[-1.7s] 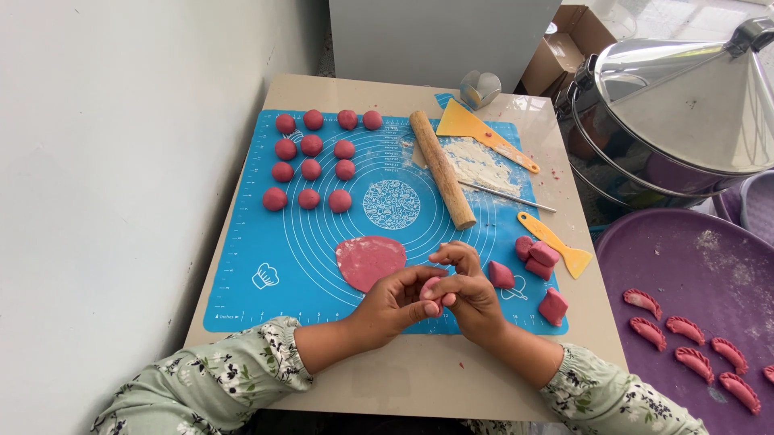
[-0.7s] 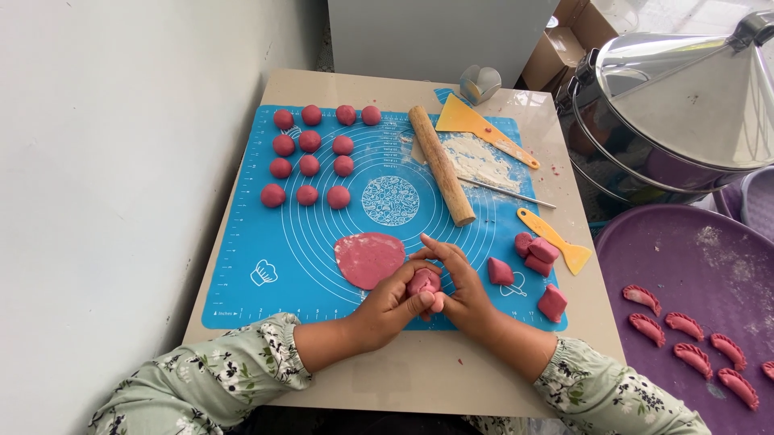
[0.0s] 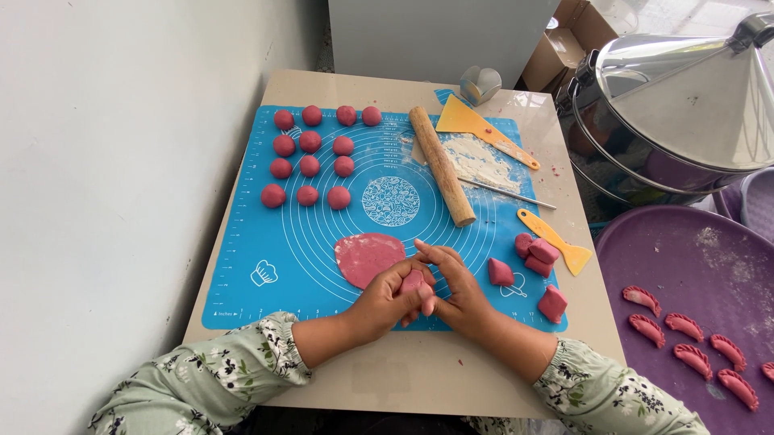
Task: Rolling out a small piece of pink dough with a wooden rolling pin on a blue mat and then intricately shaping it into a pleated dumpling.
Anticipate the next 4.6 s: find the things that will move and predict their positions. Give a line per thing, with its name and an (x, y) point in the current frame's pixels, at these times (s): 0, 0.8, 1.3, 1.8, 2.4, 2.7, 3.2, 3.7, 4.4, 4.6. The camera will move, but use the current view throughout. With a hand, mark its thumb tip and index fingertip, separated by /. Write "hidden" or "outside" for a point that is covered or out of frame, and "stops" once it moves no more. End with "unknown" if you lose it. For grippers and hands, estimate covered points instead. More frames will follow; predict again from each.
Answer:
pink dough piece: (414, 284) (408, 283) (423, 304) (417, 286) (418, 273) (428, 277) (425, 289) (417, 282) (427, 289) (429, 282)
left hand: (429, 283)/(435, 283) (432, 287)/(430, 284) (419, 291)/(437, 307) (419, 285)/(440, 284) (423, 295)/(395, 239) (418, 282)/(393, 231) (431, 288)/(441, 293) (421, 278)/(433, 282) (431, 312)/(440, 258) (425, 306)/(427, 244)
right hand: (420, 309)/(418, 240) (428, 315)/(414, 243) (424, 326)/(408, 252) (429, 311)/(413, 244) (412, 294)/(410, 253) (424, 283)/(416, 266) (431, 304)/(411, 256) (424, 300)/(407, 248) (434, 309)/(403, 253) (415, 302)/(412, 248)

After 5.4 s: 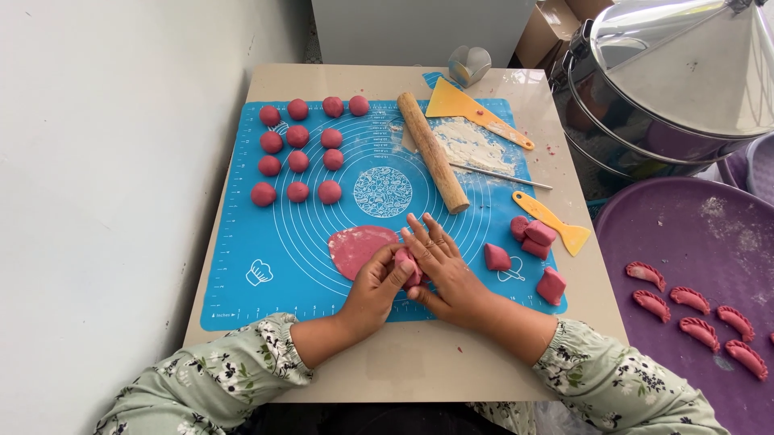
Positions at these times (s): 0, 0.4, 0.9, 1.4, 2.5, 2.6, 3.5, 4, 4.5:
pink dough piece: (408, 267) (407, 277) (413, 287) (406, 283) (422, 278) (419, 279) (413, 286) (422, 303) (406, 293)
left hand: (406, 260)/(418, 247) (420, 281)/(419, 278) (421, 279)/(424, 297) (414, 288)/(435, 259) (429, 290)/(438, 257) (428, 285)/(437, 259) (435, 295)/(438, 277) (427, 290)/(429, 307) (409, 275)/(422, 296)
right hand: (403, 297)/(401, 233) (410, 287)/(390, 260) (400, 321)/(389, 263) (406, 290)/(393, 272) (422, 291)/(399, 282) (425, 286)/(398, 266) (411, 311)/(420, 235) (410, 348)/(420, 257) (419, 332)/(415, 244)

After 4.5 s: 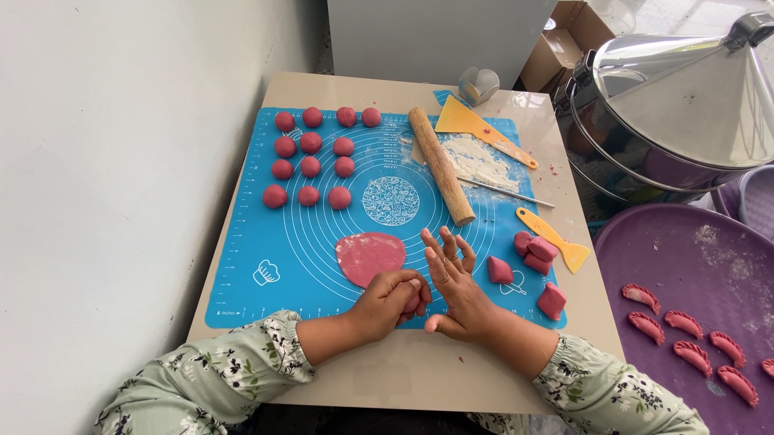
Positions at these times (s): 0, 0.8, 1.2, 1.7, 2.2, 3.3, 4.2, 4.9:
left hand: (416, 281)/(429, 302) (409, 289)/(438, 297) (406, 275)/(430, 280) (413, 270)/(432, 288) (433, 296)/(445, 275) (423, 267)/(410, 219) stops
right hand: (425, 337)/(425, 250) (423, 333)/(419, 250) (416, 330)/(416, 253) (404, 324)/(407, 264) (429, 315)/(436, 253) (511, 367)/(525, 324) (583, 325)/(645, 298) (571, 323)/(619, 291)

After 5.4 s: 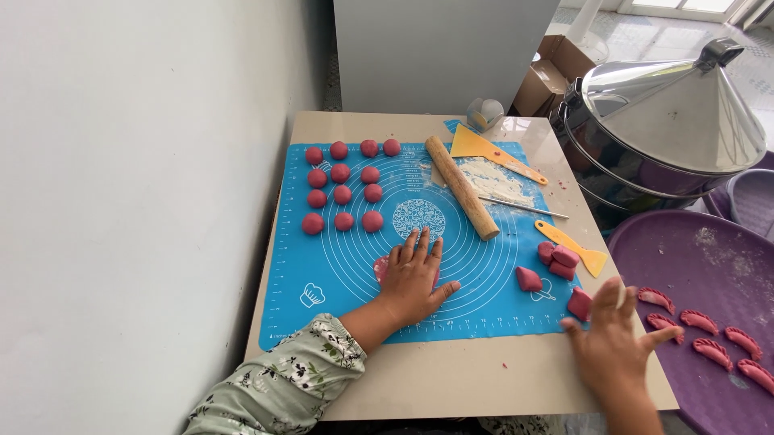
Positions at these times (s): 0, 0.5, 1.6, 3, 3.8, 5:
pink dough piece: hidden hidden (624, 360) (616, 363) hidden (602, 357)
right hand: (563, 319)/(613, 277) (557, 369)/(579, 321) (612, 326)/(625, 297) (610, 323)/(639, 294) (585, 365)/(578, 336) (596, 310)/(618, 278)

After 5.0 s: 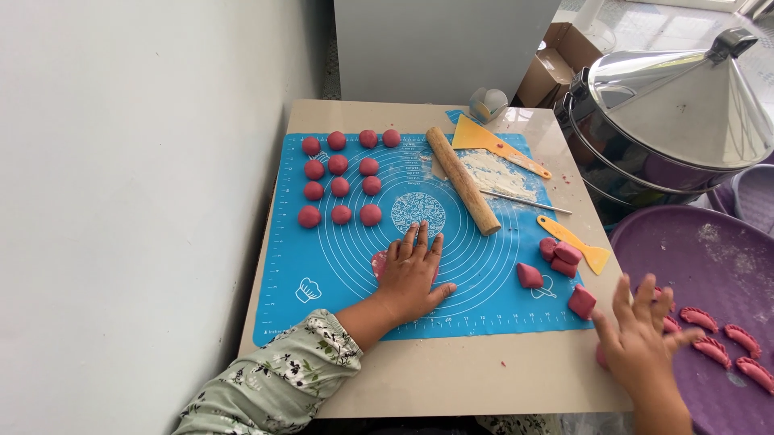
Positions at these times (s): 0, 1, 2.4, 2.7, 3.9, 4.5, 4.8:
pink dough piece: (603, 356) hidden hidden (577, 365) (399, 162) stops
left hand: (457, 285)/(441, 235) (457, 285)/(441, 235) (460, 292)/(448, 244) (460, 292)/(448, 243) (428, 244)/(439, 238) (426, 239)/(437, 251) (435, 240)/(437, 264)
right hand: (598, 309)/(622, 277) (553, 383)/(549, 342) (535, 341)/(534, 302) (548, 355)/(573, 309) (392, 176)/(386, 149) (487, 268)/(478, 225) (526, 286)/(521, 247)

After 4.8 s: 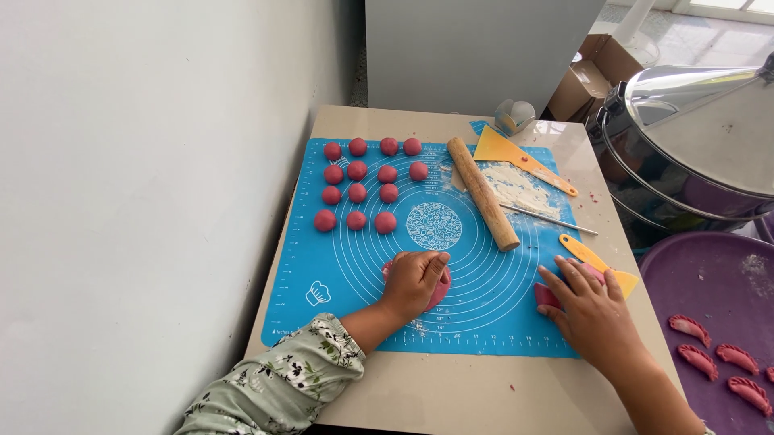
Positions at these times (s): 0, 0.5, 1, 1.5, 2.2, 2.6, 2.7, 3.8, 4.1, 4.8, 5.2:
pink dough piece: (545, 295) (547, 282) (473, 285) (473, 298) (472, 295) (469, 290) (468, 290) (459, 299) (464, 300) (460, 285) (464, 292)
left hand: (447, 255)/(448, 280) (449, 258)/(450, 277) (476, 302)/(477, 275) (472, 289)/(484, 292) (471, 298)/(484, 272) (469, 288)/(479, 275) (475, 290)/(480, 280) (483, 303)/(483, 274) (481, 306)/(483, 280) (462, 279)/(473, 277) (468, 288)/(482, 282)
right hand: (542, 309)/(540, 267) (553, 293)/(543, 277) (467, 297)/(465, 271) (463, 300)/(461, 286) (464, 303)/(466, 296) (460, 308)/(464, 279) (460, 300)/(463, 280) (456, 308)/(452, 291) (466, 305)/(464, 298) (460, 305)/(455, 265) (465, 302)/(457, 263)

